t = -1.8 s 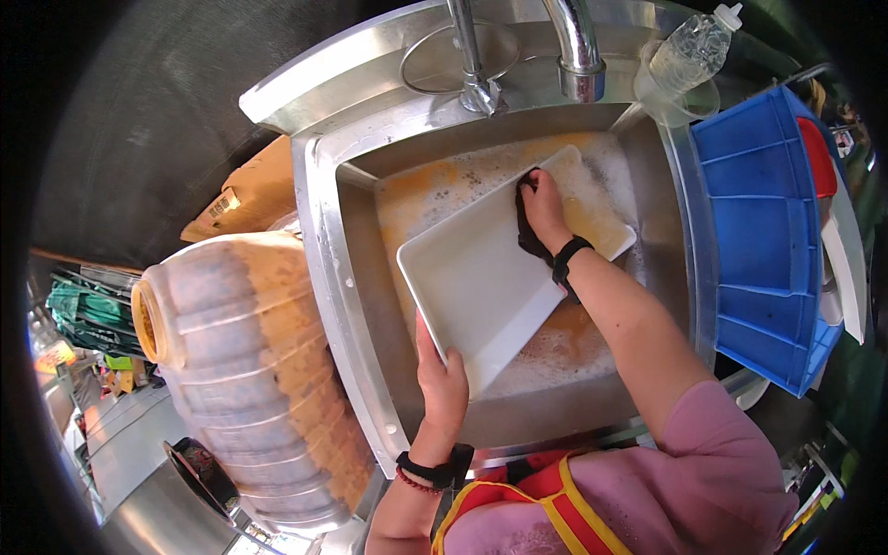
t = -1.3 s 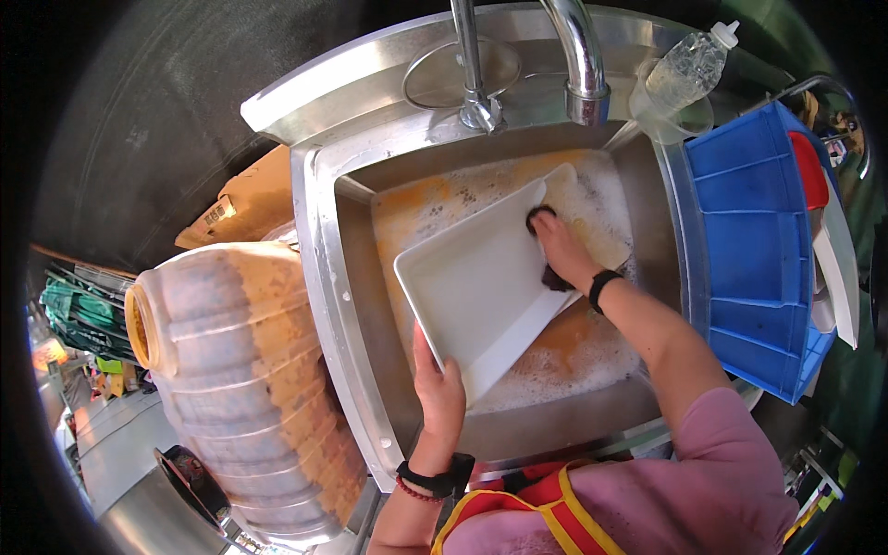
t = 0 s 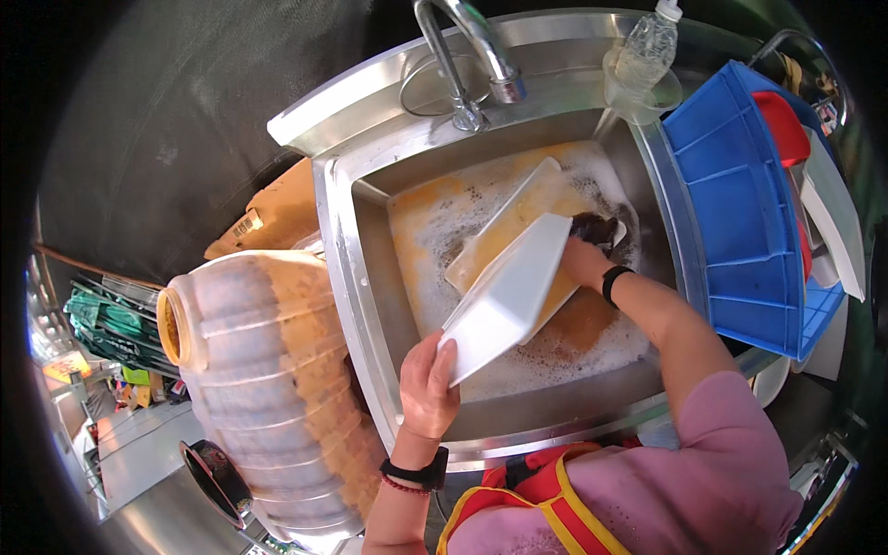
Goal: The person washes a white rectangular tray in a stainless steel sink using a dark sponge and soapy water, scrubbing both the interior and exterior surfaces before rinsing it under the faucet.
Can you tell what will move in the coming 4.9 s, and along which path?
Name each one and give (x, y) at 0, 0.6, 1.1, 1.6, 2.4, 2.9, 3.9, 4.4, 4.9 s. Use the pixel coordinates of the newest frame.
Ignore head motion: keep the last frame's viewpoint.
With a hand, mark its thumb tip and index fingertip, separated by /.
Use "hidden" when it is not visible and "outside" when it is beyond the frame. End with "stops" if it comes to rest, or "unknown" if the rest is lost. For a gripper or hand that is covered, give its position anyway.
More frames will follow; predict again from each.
white rectangular tray: (506, 294) (511, 312) (471, 326) (461, 333) (441, 338) (434, 338) (452, 337) (466, 332) (480, 328)
dark scouring sponge: (594, 230) (596, 256) (514, 281) (530, 254) (453, 323) (469, 336) (467, 293) (527, 249) (532, 276)
left hand: (445, 370)/(453, 341) (444, 370)/(447, 348) (482, 377)/(476, 346) (460, 391)/(471, 365) (400, 381)/(373, 362) (385, 375)/(402, 349) (402, 361)/(424, 343) (371, 352)/(389, 335) (421, 346)/(443, 332)
right hand: (564, 272)/(556, 267) (591, 273)/(582, 251) (514, 302)/(522, 284) (569, 283)/(559, 271) (462, 332)/(449, 309) (483, 386)/(469, 364) (468, 308)/(459, 281) (556, 272)/(549, 266) (533, 298)/(514, 268)

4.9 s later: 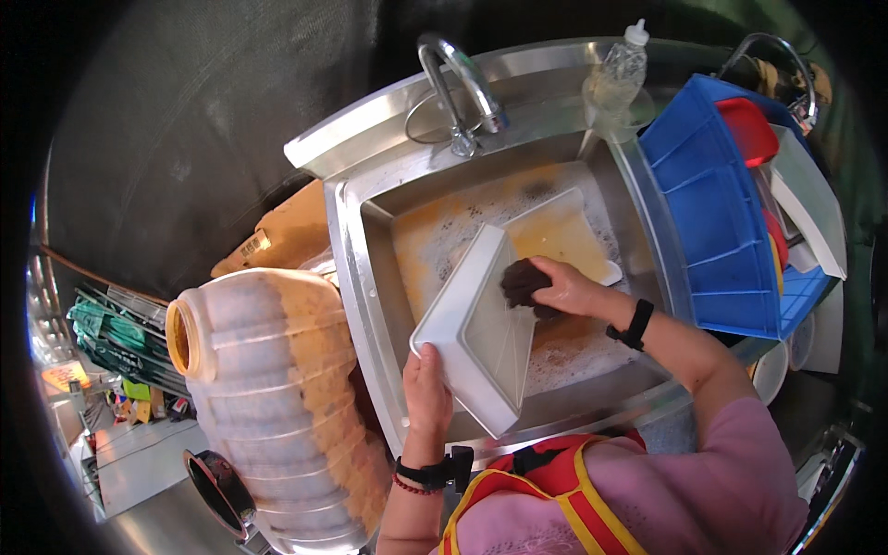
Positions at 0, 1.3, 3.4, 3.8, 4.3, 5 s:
white rectangular tray: (479, 330) (518, 277) (501, 507) (506, 550) (491, 529) (507, 496)
dark scouring sponge: (524, 283) (540, 207) (503, 287) (465, 305) hidden hidden
left hand: (427, 346)/(445, 335) (446, 368)/(445, 375) (437, 332)/(449, 346) (444, 342)/(458, 344) (520, 375)/(506, 371) (576, 433)/(608, 425)
right hand: (526, 303)/(508, 277) (537, 176)/(530, 185) (494, 335)/(495, 313) (471, 355)/(471, 335) (561, 331)/(551, 320) (642, 346)/(636, 313)

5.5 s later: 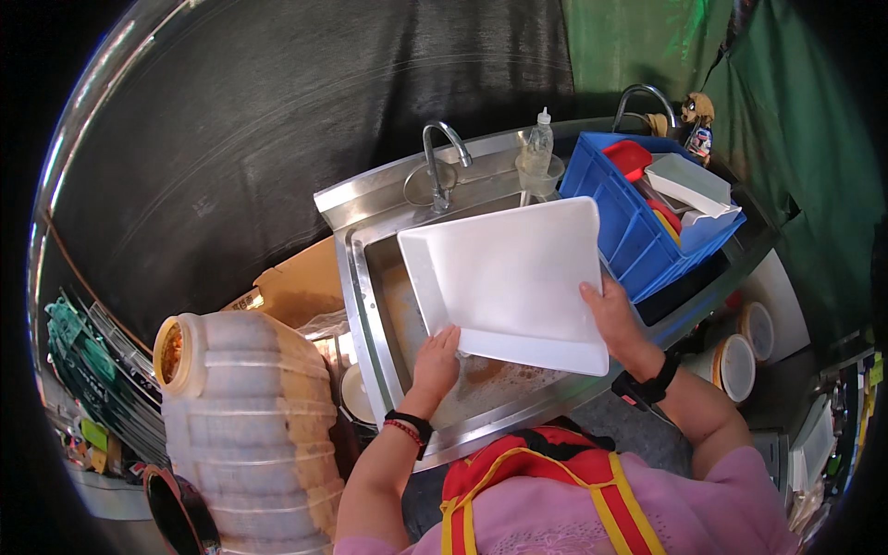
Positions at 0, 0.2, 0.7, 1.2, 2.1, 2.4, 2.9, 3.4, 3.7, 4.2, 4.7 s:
white rectangular tray: (511, 284) (504, 302) (690, 295) (816, 429) (819, 441) (829, 429) hidden hidden hidden hidden hidden
white rectangular tray: (488, 298) (488, 298) (488, 298) (488, 298) (488, 298) (488, 298) (488, 298) (488, 298) (496, 314) (501, 311) (487, 300)
dark scouring sponge: hidden hidden hidden (521, 310) (521, 310) (521, 310) (521, 310) (521, 323) (474, 304) (477, 326) (468, 317)
left hand: (449, 354)/(457, 331) (482, 363)/(486, 348) (483, 369)/(488, 362) (595, 369)/(587, 365) (562, 400)/(561, 395) (569, 396)/(569, 393) (481, 378)/(484, 369) (460, 361)/(459, 358) (463, 372)/(456, 371) (471, 365)/(466, 371) (472, 343)/(463, 343)
right hand: (582, 286)/(573, 275) (574, 311)/(570, 290) (680, 335)/(676, 324) (786, 481)/(786, 476) (797, 469)/(793, 470) (745, 418)/(741, 419) (555, 327)/(545, 319) (522, 318)/(512, 318) (477, 306)/(467, 306) (456, 350)/(466, 346) (457, 332)/(465, 334)

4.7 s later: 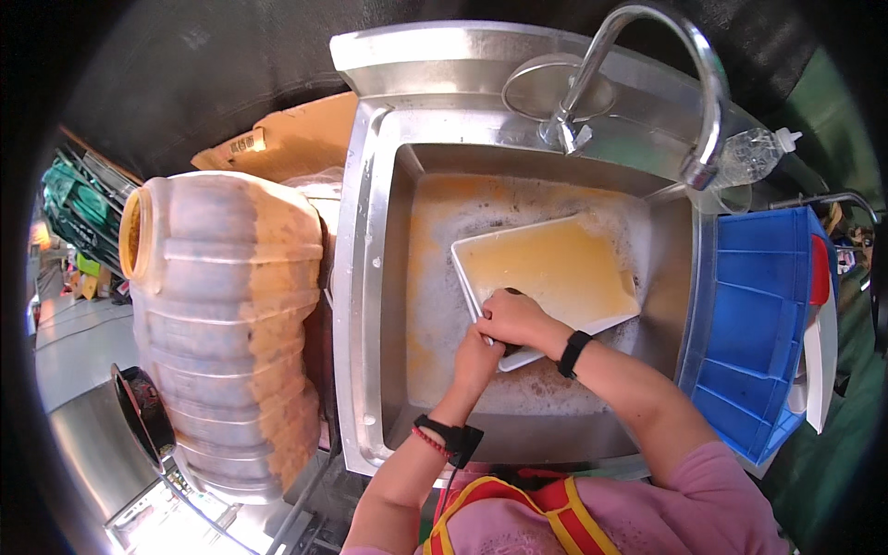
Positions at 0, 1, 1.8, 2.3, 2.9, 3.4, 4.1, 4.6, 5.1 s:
white rectangular tray: (544, 284) (492, 313) (478, 329) (453, 330) (489, 332) (507, 334) (515, 328) (511, 323) (484, 301)
dark scouring sponge: (508, 312) (524, 334) (565, 331) (566, 298) (515, 297) (487, 293) (462, 290) (467, 281) (453, 356)
left hand: (497, 340)/(486, 328) (439, 358)/(423, 338) (407, 381)/(384, 348) (397, 392)/(373, 360) (441, 381)/(419, 338) (446, 383)/(431, 340) (452, 379)/(436, 337) (453, 375)/(437, 329) (413, 347)/(397, 320)
right hand: (484, 326)/(493, 326) (495, 362)/(494, 355) (590, 300)/(586, 297) (586, 296)/(590, 278) (500, 286)/(496, 274) (493, 306)/(481, 287) (465, 285)/(462, 268) (454, 274)/(450, 252) (429, 380)/(419, 364)

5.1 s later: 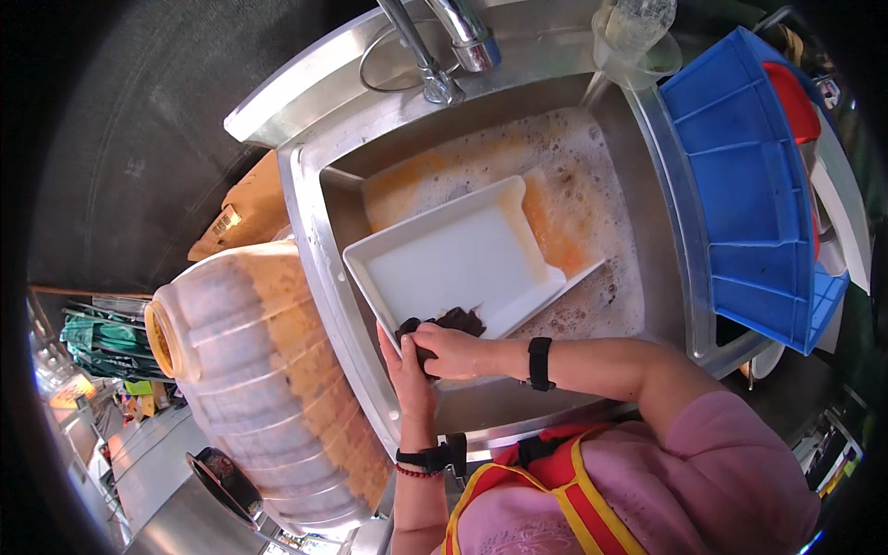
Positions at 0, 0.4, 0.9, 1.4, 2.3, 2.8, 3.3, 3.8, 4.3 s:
white rectangular tray: (451, 271) (443, 271) (445, 265) (448, 270) (468, 291) (467, 286) (475, 297) (466, 326) (398, 344)
dark scouring sponge: (441, 333) (470, 297) (458, 306) (505, 282) (478, 252) (530, 216) (565, 276) (561, 302) (571, 256)
left hand: (403, 337)/(385, 318) (405, 334)/(379, 311) (404, 332)/(383, 311) (413, 327)/(389, 308) (429, 354)/(409, 331) (422, 352)/(398, 322) (424, 356)/(403, 326) (421, 389)/(396, 359) (372, 442)/(340, 416)
right hand: (428, 363)/(416, 351) (483, 324)/(462, 325) (441, 359)/(433, 356) (523, 308)/(504, 302) (480, 264)/(467, 245) (534, 237)/(525, 226) (568, 302)/(562, 293) (568, 326)/(564, 322) (579, 253)/(582, 238)

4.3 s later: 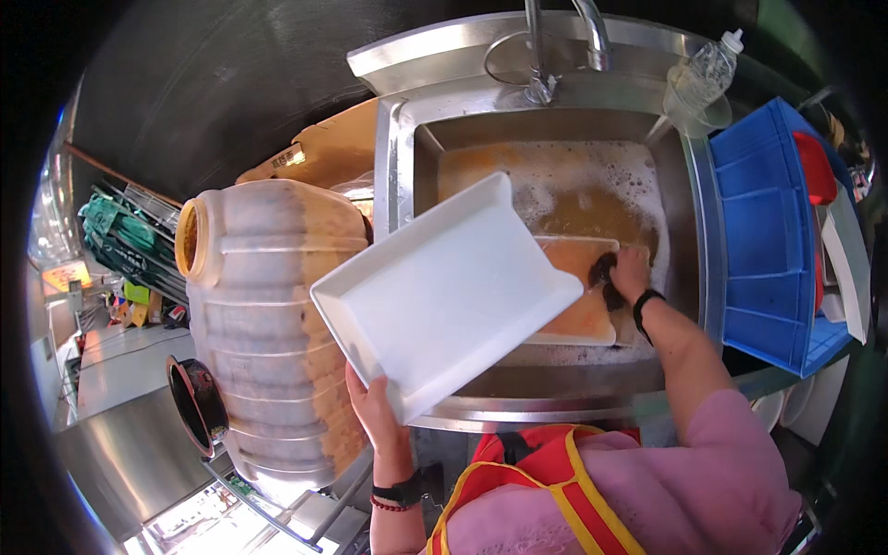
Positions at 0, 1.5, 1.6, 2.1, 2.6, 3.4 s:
white rectangular tray: (441, 294) (463, 318) (464, 316) (464, 308) (492, 301) (526, 303)
dark scouring sponge: (605, 277) (537, 235) (534, 246) (536, 265) (562, 301) (603, 223)
left hand: (384, 380)/(359, 348) (419, 375)/(400, 343) (420, 372)/(401, 341) (424, 373)/(407, 340) (438, 356)/(426, 321) (465, 371)/(483, 350)
right hand: (613, 276)/(618, 264) (533, 251)/(531, 239) (529, 260)/(524, 249) (540, 298)/(529, 286) (570, 329)/(564, 329) (596, 226)/(596, 206)

